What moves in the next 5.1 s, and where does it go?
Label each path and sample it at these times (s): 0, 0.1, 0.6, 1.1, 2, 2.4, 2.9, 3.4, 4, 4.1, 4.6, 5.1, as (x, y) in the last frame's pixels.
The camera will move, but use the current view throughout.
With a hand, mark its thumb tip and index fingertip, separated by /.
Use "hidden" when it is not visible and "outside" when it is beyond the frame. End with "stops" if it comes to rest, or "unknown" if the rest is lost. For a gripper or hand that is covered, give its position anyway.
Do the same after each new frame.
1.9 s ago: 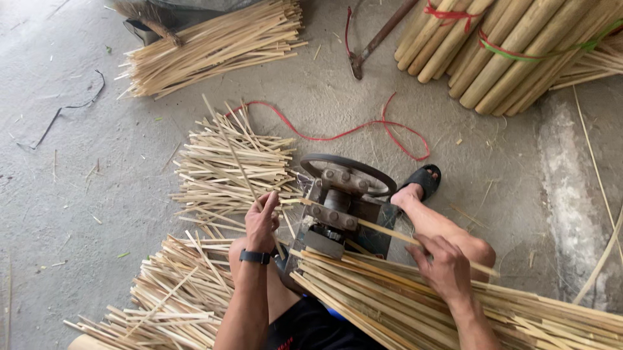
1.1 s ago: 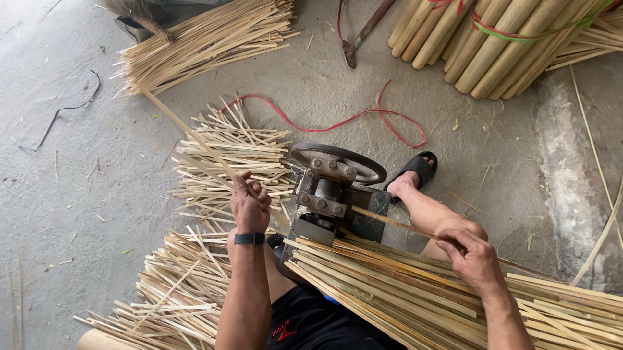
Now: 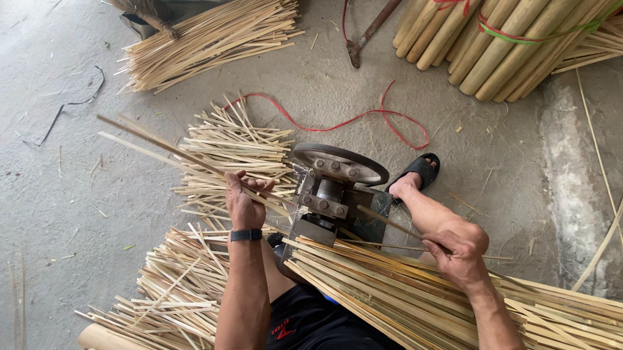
bunch of thin bamboo strips: (195, 163) (203, 153) (231, 154) (198, 168) (216, 159) (222, 161) (242, 158) (215, 159) (225, 160) (231, 160) (236, 161) (240, 159)
thin bamboo strip: (438, 246) (459, 247) (296, 191) hidden hidden hidden hidden hidden hidden hidden hidden hidden
thin bamboo strip: hidden hidden (424, 248) (456, 242) (192, 166) hidden hidden hidden hidden hidden hidden hidden
thin bamboo strip: hidden hidden hidden hidden hidden (457, 244) (291, 189) (192, 163) hidden hidden hidden hidden
thin bamboo strip: hidden hidden hidden hidden hidden hidden hidden hidden (457, 248) (447, 245) (442, 239) (421, 236)
left hand: (227, 177)/(244, 172) (233, 175)/(249, 174) (259, 172)/(269, 175) (219, 176)/(236, 173) (235, 171)/(250, 172) (240, 174)/(252, 178) (261, 170)/(271, 174) (234, 172)/(250, 171) (249, 173)/(258, 174) (255, 173)/(262, 176) (260, 174)/(265, 176) (263, 173)/(268, 176)
right hand: (423, 245)/(424, 237) (419, 237)/(421, 230) (412, 251)/(419, 239) (457, 247)/(463, 239) (444, 259)/(449, 255) (471, 250)/(479, 251) (414, 262)/(418, 254) (430, 262)/(430, 257) (479, 262)/(482, 260) (466, 257)/(468, 253) (454, 249)/(454, 243) (403, 237)/(405, 237)

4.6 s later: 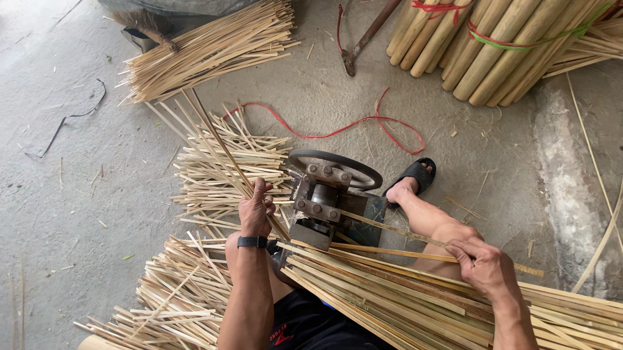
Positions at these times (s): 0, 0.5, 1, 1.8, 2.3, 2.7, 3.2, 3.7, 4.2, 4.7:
bunch of thin bamboo strips: (234, 167) (238, 165) (236, 169) (233, 173) (202, 174) (232, 170) (238, 166) (227, 164) (238, 165) (225, 162)
thin bamboo strip: (438, 242) (417, 240) (502, 234) (362, 218) (177, 171) hidden hidden hidden hidden hidden
thin bamboo strip: (414, 255) (414, 255) (414, 255) (414, 255) (448, 256) (383, 225) (204, 168) hidden hidden hidden
thin bamboo strip: hidden hidden hidden hidden hidden hidden (427, 260) (436, 244) (223, 178) hidden
thin bamboo strip: hidden hidden hidden hidden hidden hidden hidden hidden (445, 265) (436, 245)
left hand: (258, 180)/(262, 182) (260, 179)/(266, 182) (260, 183)/(263, 186) (257, 184)/(261, 186) (222, 181)/(239, 179) (258, 181)/(262, 184) (255, 176)/(266, 180) (249, 178)/(257, 182) (259, 176)/(273, 185) (248, 177)/(255, 183)
right hand: (450, 252)/(450, 246) (399, 241)/(402, 241) (524, 223)/(523, 228) (401, 238)/(399, 244) (444, 259)/(447, 256) (407, 238)/(416, 230) (423, 267)/(422, 257) (438, 250)/(441, 243) (411, 263)/(413, 260) (407, 244)/(407, 232)

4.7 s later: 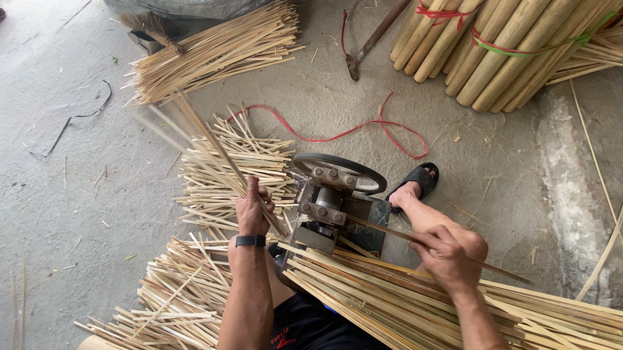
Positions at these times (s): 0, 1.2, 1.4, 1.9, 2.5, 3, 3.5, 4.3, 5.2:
bunch of thin bamboo strips: (229, 163) (232, 166) (243, 167) (239, 164) (234, 163) (223, 167) (239, 165) (237, 164) (184, 146)
thin bamboo strip: hidden (441, 249) (367, 224) (212, 171) hidden hidden hidden hidden hidden
thin bamboo strip: hidden hidden hidden (412, 268) (203, 172) hidden hidden hidden hidden
thin bamboo strip: hidden hidden hidden hidden (413, 269) (450, 248) (236, 181) hidden hidden
thin bamboo strip: hidden hidden hidden hidden hidden hidden (441, 266) (279, 195) hidden
left hand: (251, 178)/(258, 184) (260, 182)/(259, 181) (270, 182)/(269, 179) (263, 181)/(263, 179) (257, 180)/(262, 181) (249, 181)/(252, 184) (266, 180)/(268, 180) (265, 180)/(266, 179) (219, 155)/(225, 162)
right hand: (409, 247)/(409, 235) (452, 248)/(458, 246) (423, 242)/(432, 242) (414, 267)/(413, 264) (418, 271)/(421, 266) (447, 252)/(451, 246) (436, 271)/(437, 267) (411, 276)/(409, 268) (432, 250)/(432, 245)

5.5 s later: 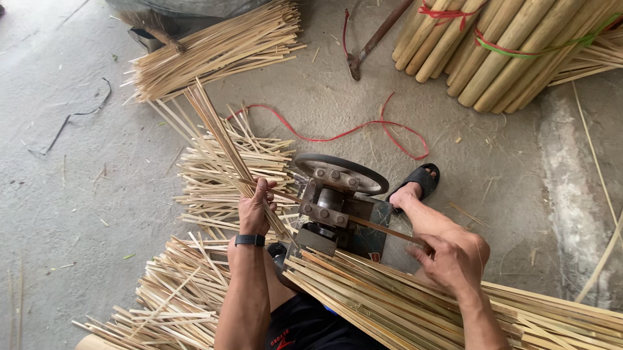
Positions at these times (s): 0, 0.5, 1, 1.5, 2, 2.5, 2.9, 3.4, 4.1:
bunch of thin bamboo strips: (238, 165) (217, 162) (229, 167) (237, 165) (244, 161) (227, 165) (244, 161) (226, 159) (244, 162)
thin bamboo strip: (355, 220) (191, 160) hidden hidden hidden hidden hidden hidden hidden
thin bamboo strip: hidden (440, 274) (455, 255) (445, 252) (239, 179) hidden hidden hidden hidden
thin bamboo strip: hidden hidden (436, 275) (436, 275) (432, 274) (457, 255) (360, 220) (193, 159) hidden
left hand: (260, 179)/(260, 178) (241, 174)/(247, 180) (252, 182)/(253, 179) (263, 183)/(260, 178) (269, 178)/(269, 175) (250, 177)/(253, 181) (271, 180)/(269, 177) (253, 173)/(253, 172) (274, 184)/(269, 177)
right hand: (410, 251)/(418, 241) (439, 271)/(438, 266) (497, 250)/(509, 275) (485, 250)/(498, 271) (418, 273)/(418, 271) (447, 246)/(455, 249) (409, 248)/(422, 243) (415, 276)/(416, 270) (417, 247)/(425, 240)

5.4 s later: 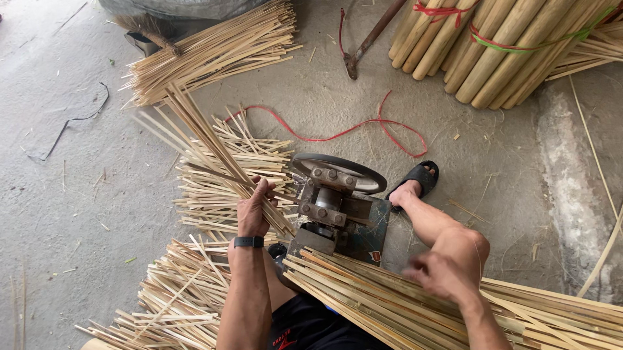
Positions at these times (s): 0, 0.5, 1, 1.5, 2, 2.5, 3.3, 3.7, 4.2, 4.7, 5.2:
bunch of thin bamboo strips: (229, 165) (204, 171) (239, 165) (224, 164) (232, 166) (236, 164) (238, 166) (235, 164) (240, 148) (230, 131) (213, 163)
thin bamboo strip: hidden (455, 265) (375, 226) (195, 169) hidden hidden hidden hidden hidden hidden hidden
thin bamboo strip: hidden hidden hidden (438, 270) (423, 243) (209, 170) hidden hidden hidden hidden hidden
thin bamboo strip: hidden hidden hidden hidden hidden hidden (374, 225) (215, 171) hidden hidden hidden
thin bamboo strip: hidden hidden hidden hidden hidden hidden hidden hidden hidden (453, 261) (375, 227)
left hand: (263, 182)/(259, 176) (234, 181)/(240, 182) (271, 185)/(265, 178) (250, 178)/(253, 179) (261, 183)/(257, 179) (265, 183)/(263, 176) (270, 185)/(261, 176) (263, 184)/(260, 176) (269, 166)/(266, 167) (259, 154)/(253, 153) (243, 178)/(242, 177)
right hand: (410, 276)/(412, 263) (460, 266)/(467, 269) (422, 247)/(430, 240) (431, 266)/(431, 267) (419, 243)/(425, 242) (402, 282)/(404, 281) (414, 248)/(419, 234) (407, 285)/(406, 280) (407, 287)/(407, 279) (462, 267)/(463, 257) (418, 247)/(426, 237)

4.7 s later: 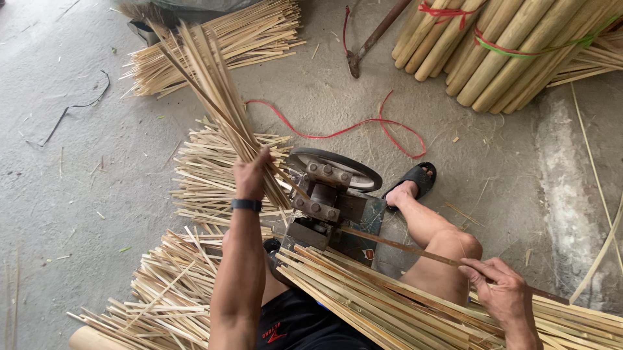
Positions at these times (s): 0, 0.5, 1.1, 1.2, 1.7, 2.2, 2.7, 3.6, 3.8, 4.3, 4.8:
bunch of thin bamboo strips: (234, 124) (215, 156) (209, 155) (209, 157) (230, 162) (240, 161) (236, 159) (238, 158) (227, 158) (220, 127) (218, 118)
thin bamboo strip: (453, 262) (375, 225) (197, 157) hidden hidden hidden hidden hidden hidden hidden hidden
thin bamboo strip: hidden hidden (427, 270) (428, 271) (431, 266) (438, 248) (218, 168) hidden hidden hidden hidden
thin bamboo strip: hidden hidden hidden hidden (426, 263) (426, 263) (435, 263) (217, 161) hidden hidden hidden
thin bamboo strip: hidden hidden hidden hidden hidden (416, 280) (416, 280) (427, 277) (452, 260) (423, 247) (429, 247)
left hand: (262, 148)/(256, 147) (244, 171)/(244, 171) (238, 169)/(243, 171) (235, 168)/(238, 171) (252, 178)/(249, 171) (268, 184)/(260, 174) (261, 177)/(260, 169) (263, 175)/(266, 175) (253, 173)/(255, 173) (260, 155)/(257, 154) (252, 137)/(250, 141)
right hand: (462, 268)/(463, 259) (419, 247)/(427, 238) (416, 273)/(415, 266) (418, 272)/(418, 265) (428, 269)/(426, 261) (424, 248)/(425, 240) (425, 264)/(425, 257) (413, 276)/(413, 270) (446, 262)/(446, 255) (432, 249)/(435, 244) (427, 246)/(429, 241)

